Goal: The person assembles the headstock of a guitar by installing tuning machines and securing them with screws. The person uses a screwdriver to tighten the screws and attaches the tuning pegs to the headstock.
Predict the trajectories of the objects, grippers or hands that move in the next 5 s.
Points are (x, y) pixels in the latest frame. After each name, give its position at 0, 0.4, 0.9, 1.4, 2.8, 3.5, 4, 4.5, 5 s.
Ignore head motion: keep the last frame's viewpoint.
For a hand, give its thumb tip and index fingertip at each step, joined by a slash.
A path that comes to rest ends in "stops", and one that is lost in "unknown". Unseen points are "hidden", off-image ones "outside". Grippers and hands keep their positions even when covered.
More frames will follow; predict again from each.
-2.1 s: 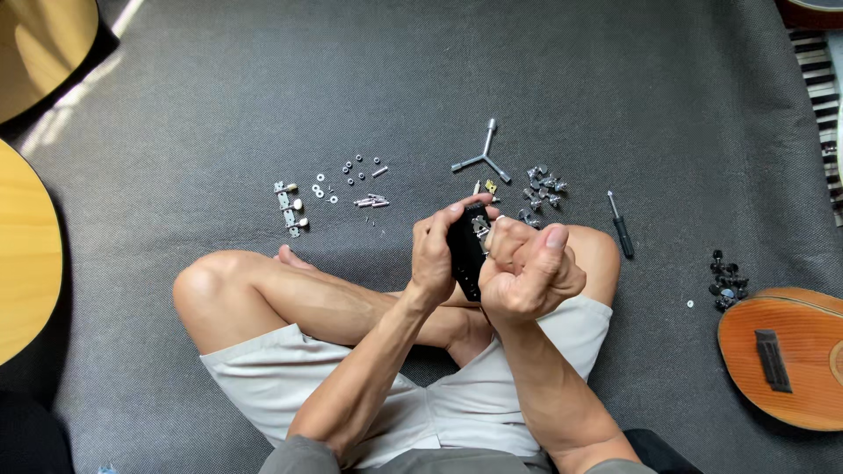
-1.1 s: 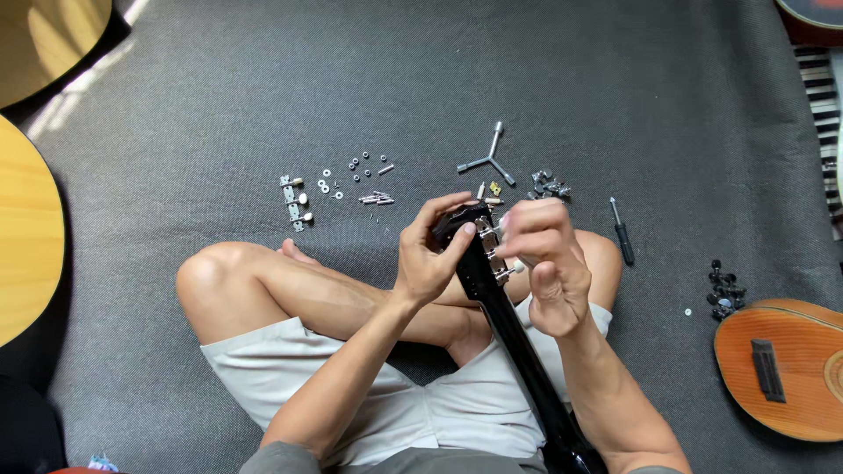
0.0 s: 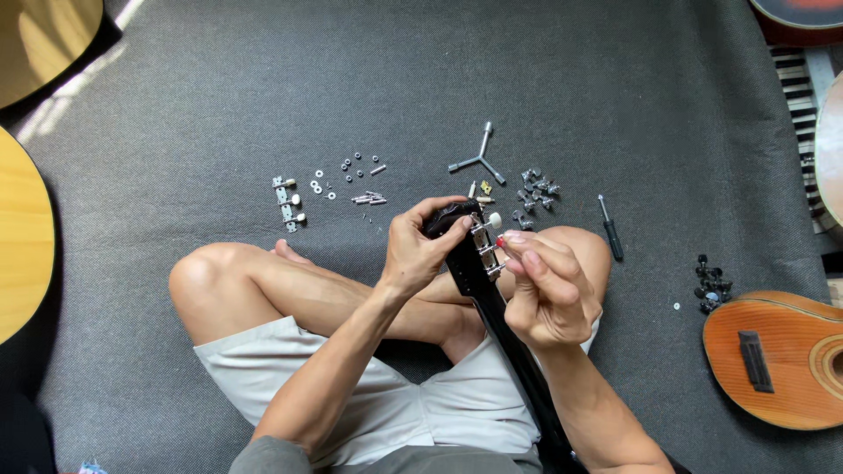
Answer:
small black guitar: (504, 337) (506, 336) (505, 335) (505, 335) (511, 340) (515, 341) (513, 340) (519, 342) (525, 350)
tuning machine strip with white knobs: (486, 248) (486, 246) (486, 246) (486, 246) (486, 246) (492, 248) (492, 249) (495, 249) (526, 307)
screwdriver with clear and red handle: (506, 244) (507, 242) (508, 239) (512, 239) (515, 243) (519, 244) (523, 243) (570, 249) (615, 270)
left hand: (471, 223)/(466, 199) (471, 221)/(466, 199) (472, 223)/(466, 200) (470, 222)/(464, 198) (471, 222)/(466, 197) (470, 222)/(479, 206) (477, 219)/(470, 216) (475, 219)/(470, 212) (408, 169)/(390, 169)
right hand: (508, 255)/(521, 254) (504, 252)/(517, 253) (512, 248)/(526, 247) (513, 251)/(530, 248) (511, 252)/(527, 253) (508, 250)/(534, 250) (520, 246)/(543, 244) (590, 269)/(613, 263) (638, 237)/(636, 222)

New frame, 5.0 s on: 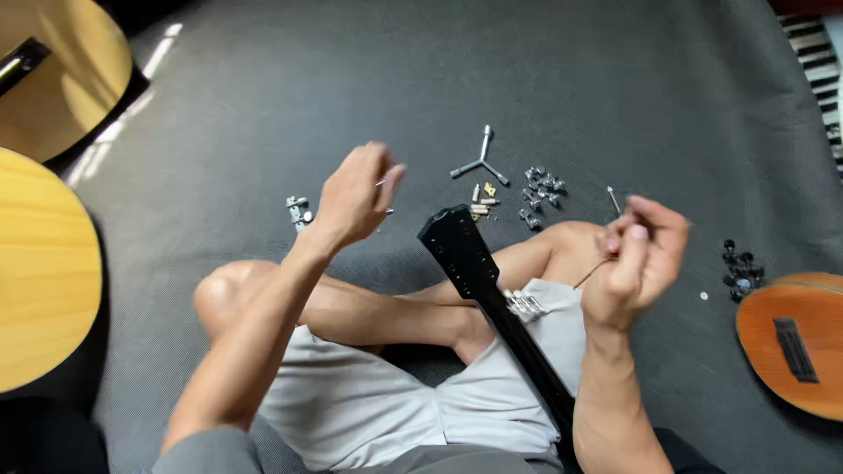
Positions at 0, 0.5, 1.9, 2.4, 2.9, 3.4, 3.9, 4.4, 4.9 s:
small black guitar: (519, 342) (519, 342) (519, 342) (538, 366) (540, 371) (538, 368) stops
tuning machine strip with white knobs: (523, 303) hidden (479, 277) (444, 276) (449, 272) (445, 269) stops
screwdriver with clear and red handle: (609, 259) hidden hidden hidden (558, 291) (554, 283) stops
left hand: (403, 178)/(387, 180) (401, 240)/(396, 238) (490, 294)/(491, 273) (452, 286)/(439, 278) (457, 287)/(447, 278) (446, 280)/(440, 276) (446, 278)/(439, 273) (447, 258)/(437, 253) (447, 256)/(437, 255)
right hand: (629, 225)/(626, 210) (499, 277)/(488, 260) (507, 247)/(491, 212) (478, 308)/(471, 299) (484, 296)/(471, 296) (481, 291)/(468, 291) stops

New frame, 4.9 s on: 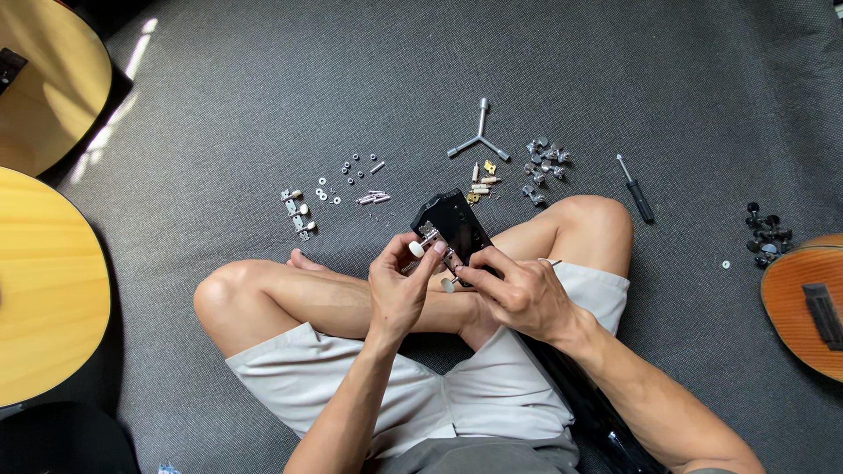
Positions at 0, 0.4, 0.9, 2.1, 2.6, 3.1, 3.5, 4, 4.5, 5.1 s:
small black guitar: (537, 353) (538, 354) (542, 356) (518, 346) (542, 340) (483, 303) stops
tuning machine strip with white knobs: (439, 255) (439, 256) (442, 258) (424, 257) (443, 246) (442, 297) (453, 314) stops
screwdriver with clear and red handle: (551, 265) (551, 264) (552, 267) (556, 258) (558, 259) (543, 305) (523, 308) (498, 324) stops
left hand: (441, 245)/(432, 244) (442, 245)/(433, 244) (441, 246)/(431, 248) (340, 195)/(334, 195) (358, 184)/(354, 189) (426, 286)/(426, 274) (444, 299)/(435, 280) (462, 332)/(447, 294) (465, 337)/(456, 302) (466, 339)/(456, 303)
right hand: (476, 278)/(465, 279) (476, 278)/(464, 277) (476, 278)/(462, 277) (478, 272)/(465, 277) (484, 274)/(470, 278) (468, 325)/(469, 328) (536, 307)/(555, 338) (594, 262)/(587, 335) stops

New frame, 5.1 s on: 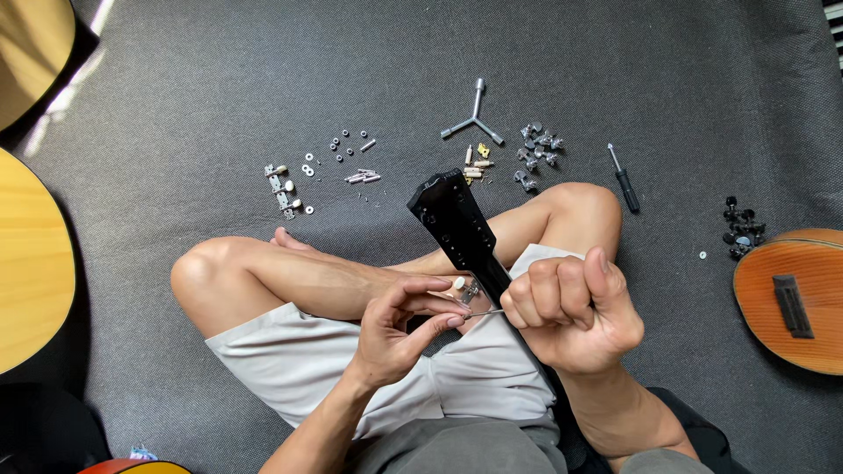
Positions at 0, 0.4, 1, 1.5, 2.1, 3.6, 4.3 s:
small black guitar: (498, 287) (498, 287) (498, 287) (498, 287) (498, 287) (519, 320) (502, 321)
tuning machine strip with white knobs: (466, 288) (466, 288) (466, 288) (466, 288) (467, 285) (438, 243) (430, 242)
screwdriver with clear and red handle: (498, 311) (490, 313) (442, 301) (460, 284) (511, 252) (492, 240) (472, 230)
left hand: (460, 322)/(451, 285) (457, 321)/(449, 284) (407, 289)/(410, 244) (412, 263)/(408, 222) (471, 287)/(458, 263) (437, 228)/(411, 215) (437, 227)/(424, 210)
right hand: (596, 252)/(587, 322) (578, 269)/(575, 335) (461, 310)/(441, 301) (477, 293)/(452, 294) (529, 264)/(500, 258) (511, 248)/(493, 240) (495, 239)/(480, 237)

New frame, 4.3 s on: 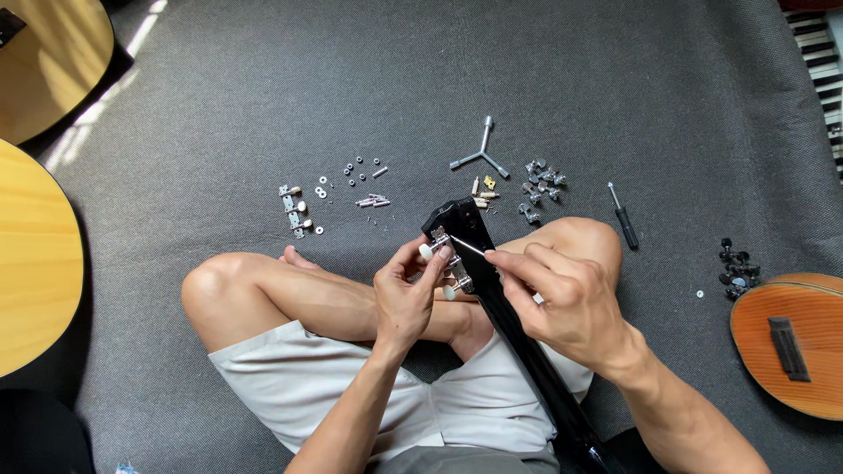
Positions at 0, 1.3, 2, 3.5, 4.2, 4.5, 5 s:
small black guitar: (516, 337) (505, 341) (500, 348) (451, 351) (445, 352) (449, 351) (452, 354)
tuning machine strip with white knobs: (448, 262) (443, 261) (442, 262) (419, 267) stops
screwdriver with clear and red handle: (483, 254) (463, 247) (458, 246) (453, 253) stops
right hand: (506, 263)/(491, 261) (482, 261)/(471, 252) (479, 267)/(475, 252) (465, 269)/(474, 266) (465, 268)/(471, 265) (465, 266)/(471, 266) (466, 269)/(474, 272)

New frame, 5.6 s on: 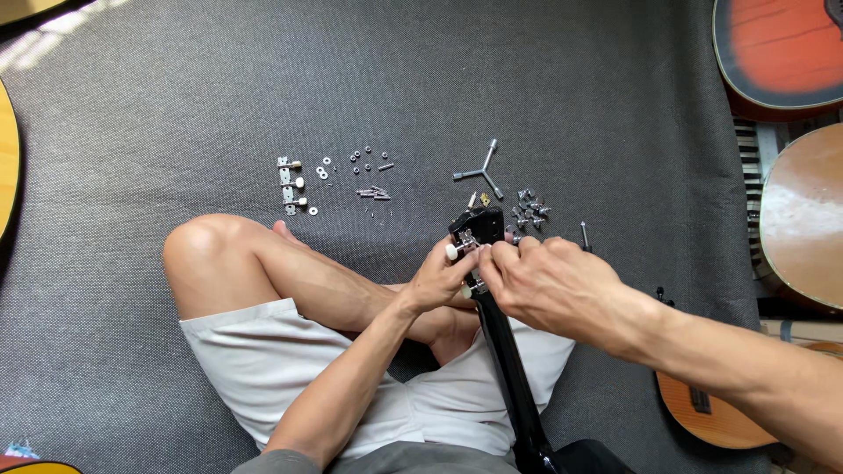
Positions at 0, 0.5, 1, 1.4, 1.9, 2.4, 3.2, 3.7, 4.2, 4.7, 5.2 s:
left hand: (487, 248)/(485, 250) (490, 248)/(478, 257) (488, 245)/(481, 234) (484, 244)/(484, 210) (483, 244)/(486, 224) (480, 243)/(482, 228) (486, 241)/(487, 224) (485, 249)/(484, 227) stops
right hand: (508, 272)/(503, 261) (515, 269)/(505, 250) (514, 270)/(504, 257) (512, 263)/(500, 252) (508, 269)/(496, 259) (508, 264)/(489, 249) (510, 266)/(496, 257) (517, 274)/(506, 265) (505, 271)/(500, 261) (511, 272)/(500, 265) (522, 273)/(521, 265)

